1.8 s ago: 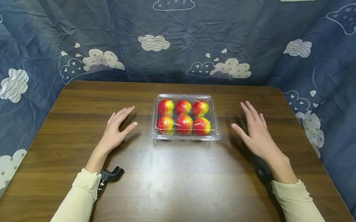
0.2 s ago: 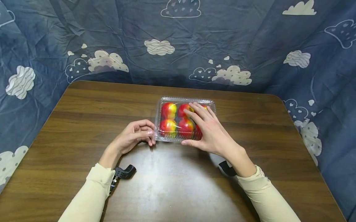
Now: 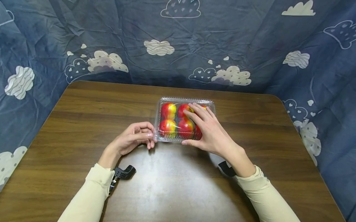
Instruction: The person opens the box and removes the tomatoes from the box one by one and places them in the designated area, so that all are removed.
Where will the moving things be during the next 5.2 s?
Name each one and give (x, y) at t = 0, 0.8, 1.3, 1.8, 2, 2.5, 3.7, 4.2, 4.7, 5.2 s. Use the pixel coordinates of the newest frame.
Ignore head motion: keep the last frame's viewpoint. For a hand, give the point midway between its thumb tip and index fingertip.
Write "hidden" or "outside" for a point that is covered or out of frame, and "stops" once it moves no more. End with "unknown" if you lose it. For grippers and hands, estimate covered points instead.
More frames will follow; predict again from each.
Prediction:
right hand: (189, 127) (188, 129) (187, 129) (187, 129) (187, 129) (187, 129) (195, 122) (210, 106) (222, 96) (224, 96)

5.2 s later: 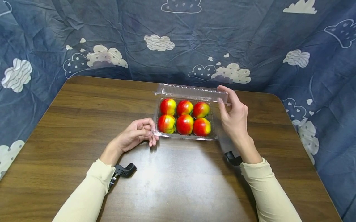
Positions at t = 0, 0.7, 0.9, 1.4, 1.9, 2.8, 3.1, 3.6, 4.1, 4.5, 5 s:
clear plastic clamshell box: (186, 112) (187, 107) (187, 106) (187, 105) (187, 104) (188, 103) (187, 103) (186, 103) (186, 107) stops
left hand: (158, 133) (158, 133) (158, 133) (158, 133) (157, 132) (158, 134) (158, 133) (159, 130) (159, 129) (159, 129) (158, 118)
right hand: (224, 93) (225, 96) (224, 99) (217, 99) (215, 101) (216, 102) (215, 100) (213, 97) stops

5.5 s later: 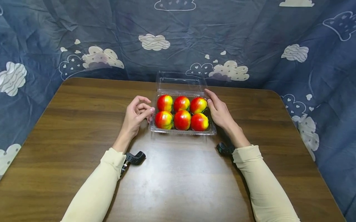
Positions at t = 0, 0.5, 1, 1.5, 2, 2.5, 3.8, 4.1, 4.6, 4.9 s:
red and yellow tomato: (200, 122) (200, 122) (200, 122) (200, 122) (200, 122) (199, 122) (210, 111) (213, 110) (222, 106) (225, 102)
right hand: (210, 95) (212, 94) (216, 97) (213, 112) (205, 120) (203, 121) (217, 108) (219, 106) (224, 101) (227, 99)

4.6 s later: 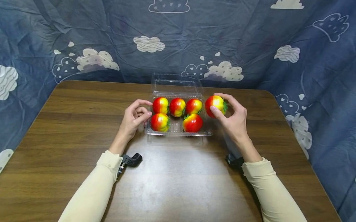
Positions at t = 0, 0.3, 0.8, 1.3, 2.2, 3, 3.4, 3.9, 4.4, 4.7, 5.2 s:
right hand: (219, 101) (222, 100) (223, 101) (221, 107) (218, 110) (220, 104) (213, 107) (200, 117) (197, 121) stops

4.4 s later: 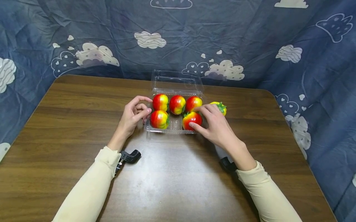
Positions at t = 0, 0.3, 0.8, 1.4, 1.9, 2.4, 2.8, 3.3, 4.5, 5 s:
red and yellow tomato: (192, 121) (192, 121) (192, 122) (191, 123) (190, 123) (191, 123) (194, 120) (206, 110) (241, 101) (237, 108)
right hand: (197, 119) (197, 119) (197, 120) (195, 121) (195, 122) (195, 121) (198, 119) (211, 108) (245, 100) (242, 106)

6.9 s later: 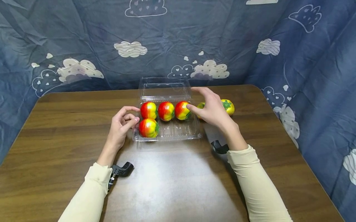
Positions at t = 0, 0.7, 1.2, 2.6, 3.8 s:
red and yellow tomato: (183, 110) (183, 110) (183, 110) (197, 93) (208, 93)
right hand: (194, 98) (186, 107) (186, 109) (201, 90) (211, 90)

